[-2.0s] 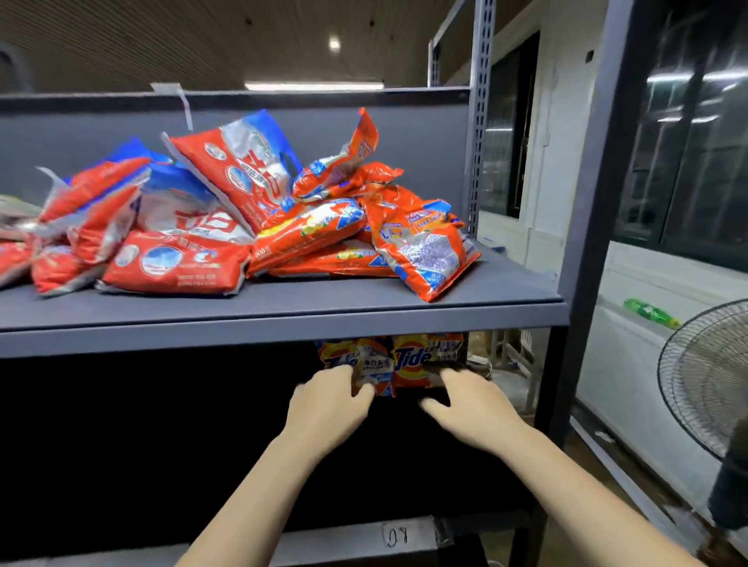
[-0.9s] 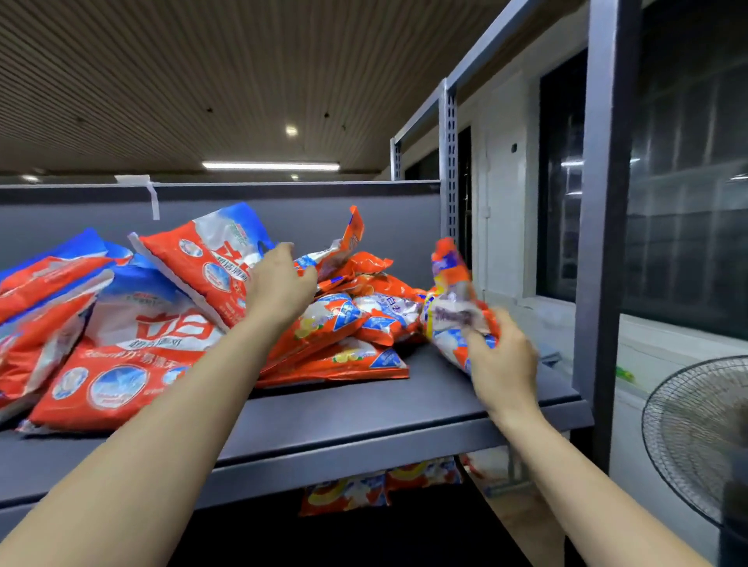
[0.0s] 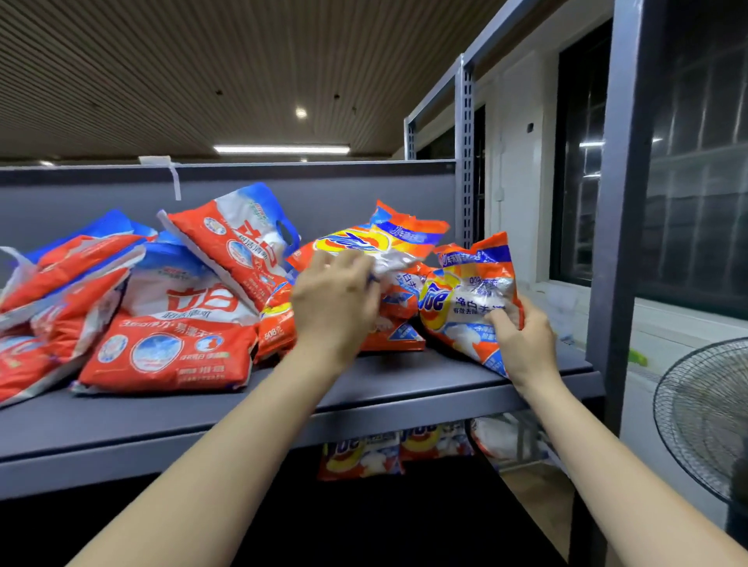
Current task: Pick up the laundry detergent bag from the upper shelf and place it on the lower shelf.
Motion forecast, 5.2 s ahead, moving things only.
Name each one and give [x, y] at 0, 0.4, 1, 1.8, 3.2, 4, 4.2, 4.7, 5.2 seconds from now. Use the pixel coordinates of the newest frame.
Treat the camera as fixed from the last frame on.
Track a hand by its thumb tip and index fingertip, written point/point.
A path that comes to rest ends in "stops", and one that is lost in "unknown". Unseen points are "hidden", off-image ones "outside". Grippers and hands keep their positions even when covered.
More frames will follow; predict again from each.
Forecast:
orange Tide detergent bag: [470, 302] [475, 299] [490, 306] [571, 397] [446, 444] [439, 439] [442, 443] [445, 456] [445, 456]
orange Tide detergent bag: [372, 243] [368, 328] [362, 334] [354, 425] [353, 451] [359, 455] [361, 457] [362, 469] [362, 469]
left hand: [369, 278]/[361, 276] [400, 315]/[392, 323] [327, 328]/[307, 336] [269, 415]/[270, 402] [315, 446]/[307, 445] [400, 482]/[397, 465] [402, 483]/[396, 465] [416, 493]/[402, 487] [375, 352]/[364, 372]
right hand: [491, 309]/[483, 308] [479, 300]/[490, 299] [521, 303]/[513, 306] [669, 358]/[682, 419] [482, 420]/[470, 432] [444, 477]/[447, 438] [441, 481]/[441, 451] [461, 507]/[466, 494] [434, 416]/[433, 420]

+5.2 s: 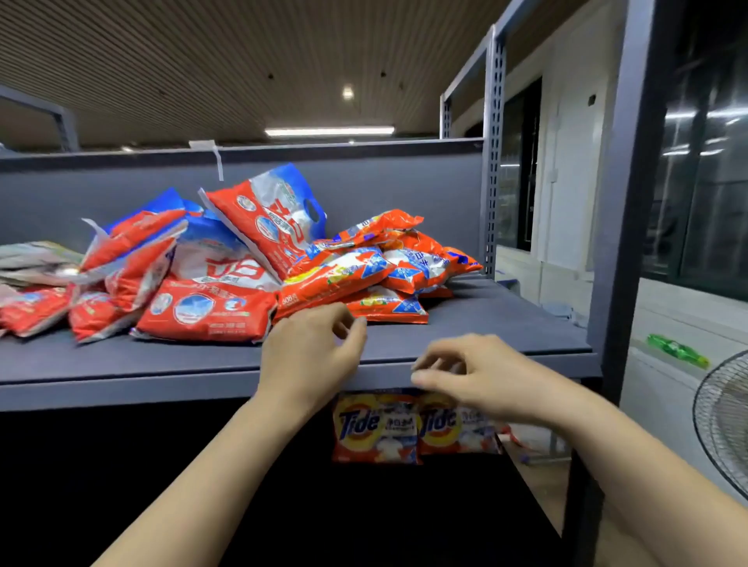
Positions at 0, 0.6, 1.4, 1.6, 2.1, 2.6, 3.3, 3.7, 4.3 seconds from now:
orange Tide detergent bag: [372, 230] [372, 230] [367, 227] [360, 225] [353, 229] [338, 225] [329, 238] [324, 268] [311, 289]
orange Tide detergent bag: [417, 243] [417, 243] [417, 243] [414, 244] [390, 257] [364, 250] [397, 305] [423, 332] [460, 312]
left hand: [364, 316]/[354, 333] [336, 247]/[330, 237] [321, 242]/[329, 244] [304, 240]/[312, 235] [293, 219]/[286, 238] [279, 209]/[288, 217] [292, 208]/[289, 199] [278, 232]/[279, 228] [246, 273]/[241, 266]
right hand: [408, 374]/[412, 380] [411, 259]/[428, 274] [450, 253]/[475, 243] [422, 245]/[438, 225] [385, 239]/[400, 233] [394, 226]/[387, 219] [374, 253]/[388, 268] [423, 294]/[437, 293] [510, 266]/[513, 269]

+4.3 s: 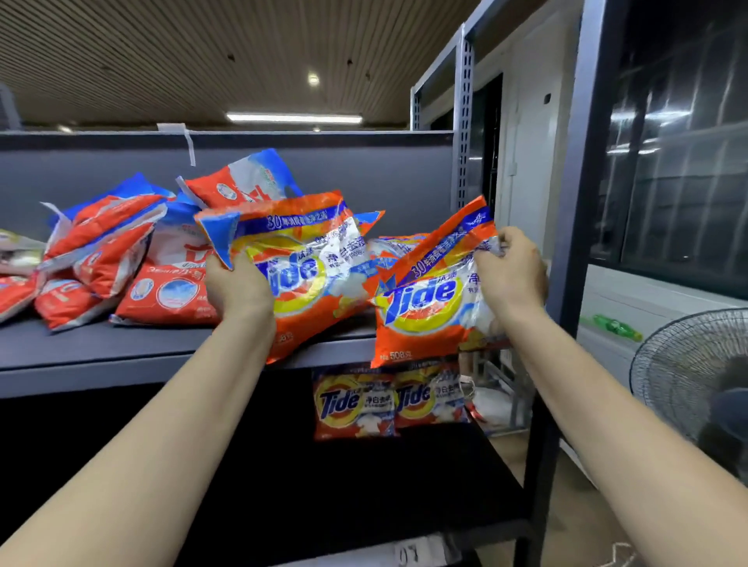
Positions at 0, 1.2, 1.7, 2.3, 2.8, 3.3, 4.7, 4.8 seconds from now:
orange Tide detergent bag: [298, 271] [342, 459] [348, 413] stops
orange Tide detergent bag: [438, 290] [455, 432] [428, 404] stops
orange Tide detergent bag: [368, 222] [368, 222] [368, 222] [368, 222] [368, 222] [368, 222] [330, 227] [333, 227]
orange Tide detergent bag: [397, 249] [397, 249] [397, 249] [397, 249] [397, 249] [397, 249] [402, 238] [410, 229]
left hand: [235, 255]/[229, 249] [295, 424]/[299, 428] [304, 397]/[309, 397] [391, 443]/[365, 409] [385, 434]/[371, 414] [413, 428]/[397, 435] [310, 240]/[320, 226] [324, 237]/[331, 221]
right hand: [482, 247]/[485, 250] [497, 412]/[488, 406] [462, 377]/[453, 380] [428, 436]/[440, 402] [428, 436]/[433, 413] [440, 440]/[445, 414] [411, 244]/[411, 241] [426, 236]/[424, 232]

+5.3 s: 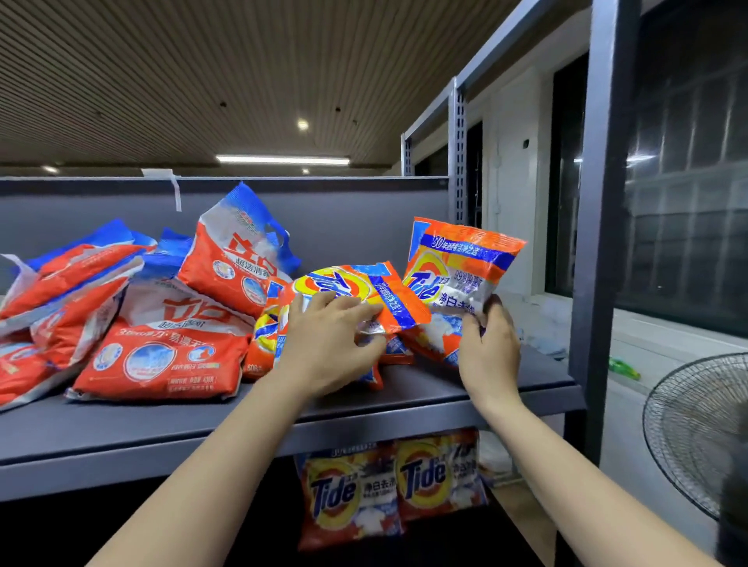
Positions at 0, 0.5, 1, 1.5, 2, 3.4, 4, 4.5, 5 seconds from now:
orange Tide detergent bag: [351, 304] [350, 313] [355, 324] [331, 354] [315, 370] [343, 512] [346, 514] [348, 511] [352, 513]
orange Tide detergent bag: [456, 286] [448, 292] [447, 295] [443, 298] [492, 320] [442, 481] [444, 484] [447, 483] [453, 492]
left hand: [383, 337]/[382, 307] [321, 266]/[306, 247] [316, 270]/[293, 276] [267, 315]/[238, 328] [222, 337]/[211, 328] [295, 501]/[287, 500] [386, 562]/[384, 515] [394, 534]/[389, 503] [424, 517]/[410, 518]
right hand: [472, 315]/[469, 303] [474, 327]/[489, 303] [452, 312]/[461, 308] [452, 299]/[454, 314] [533, 308]/[524, 328] [472, 450]/[460, 463] [448, 537]/[455, 494] [451, 545]/[451, 498] [470, 538]/[464, 492]

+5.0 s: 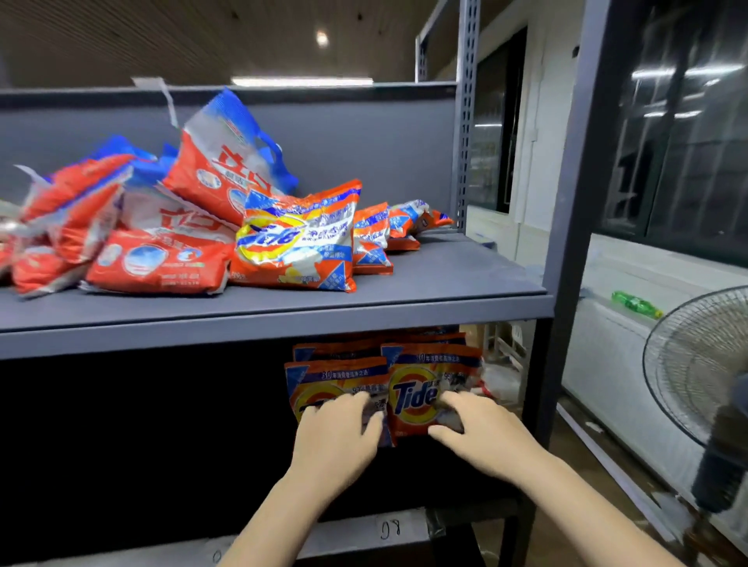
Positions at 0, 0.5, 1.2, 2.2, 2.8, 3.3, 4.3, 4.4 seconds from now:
orange Tide detergent bag: [298, 240] [298, 240] [308, 242] [315, 260] [313, 260] [301, 377] [337, 423] [338, 427]
orange Tide detergent bag: [370, 240] [370, 240] [385, 239] [420, 212] [451, 224] [478, 330] [439, 405] [436, 409]
left hand: [382, 399]/[373, 401] [265, 248]/[249, 232] [291, 236]/[240, 222] [285, 242]/[281, 252] [231, 205]/[246, 223] [218, 340]/[243, 367] [294, 398]/[295, 404] [299, 404]/[296, 409]
right hand: [424, 420]/[429, 387] [391, 268]/[397, 287] [354, 230]/[379, 234] [439, 207]/[438, 207] [479, 199]/[476, 214] [553, 288]/[550, 337] [475, 375]/[463, 394] [477, 378]/[462, 399]

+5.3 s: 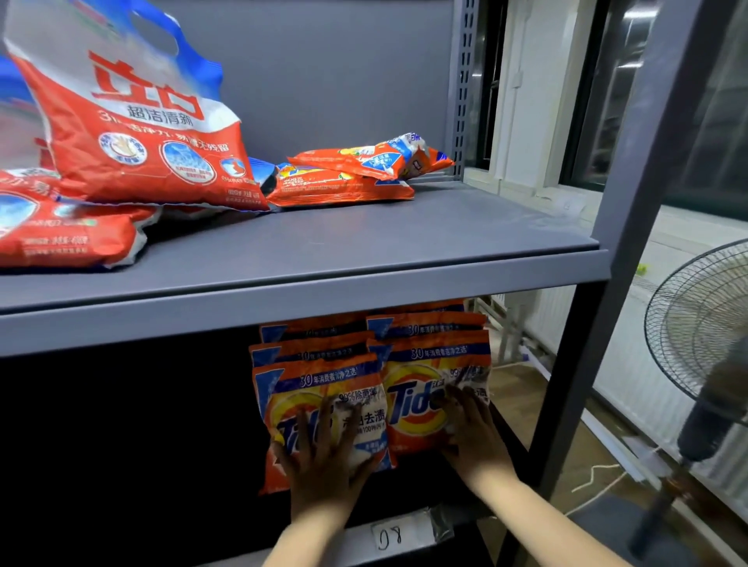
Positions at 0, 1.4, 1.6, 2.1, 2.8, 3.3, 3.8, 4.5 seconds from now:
orange Tide detergent bag: [324, 421] [317, 398] stops
orange Tide detergent bag: [372, 158] [360, 155] [366, 165] [383, 174] [442, 103] [468, 195] [531, 183] [501, 434]
orange Tide detergent bag: [339, 188] [346, 187] [343, 188] [355, 207] [306, 149] [282, 145] [227, 161] [301, 489]
left hand: [382, 450]/[350, 399] [301, 164]/[296, 175] [300, 172]/[291, 177] [292, 174]/[298, 186] [256, 104]/[254, 114] [234, 72]/[240, 97] outside/[68, 91] [233, 432]/[244, 468]
right hand: [435, 436]/[432, 387] [405, 154]/[413, 173] [385, 149]/[403, 162] [412, 149]/[412, 159] [492, 43]/[463, 33] [513, 118]/[517, 123] [647, 87]/[632, 81] [530, 359]/[509, 383]

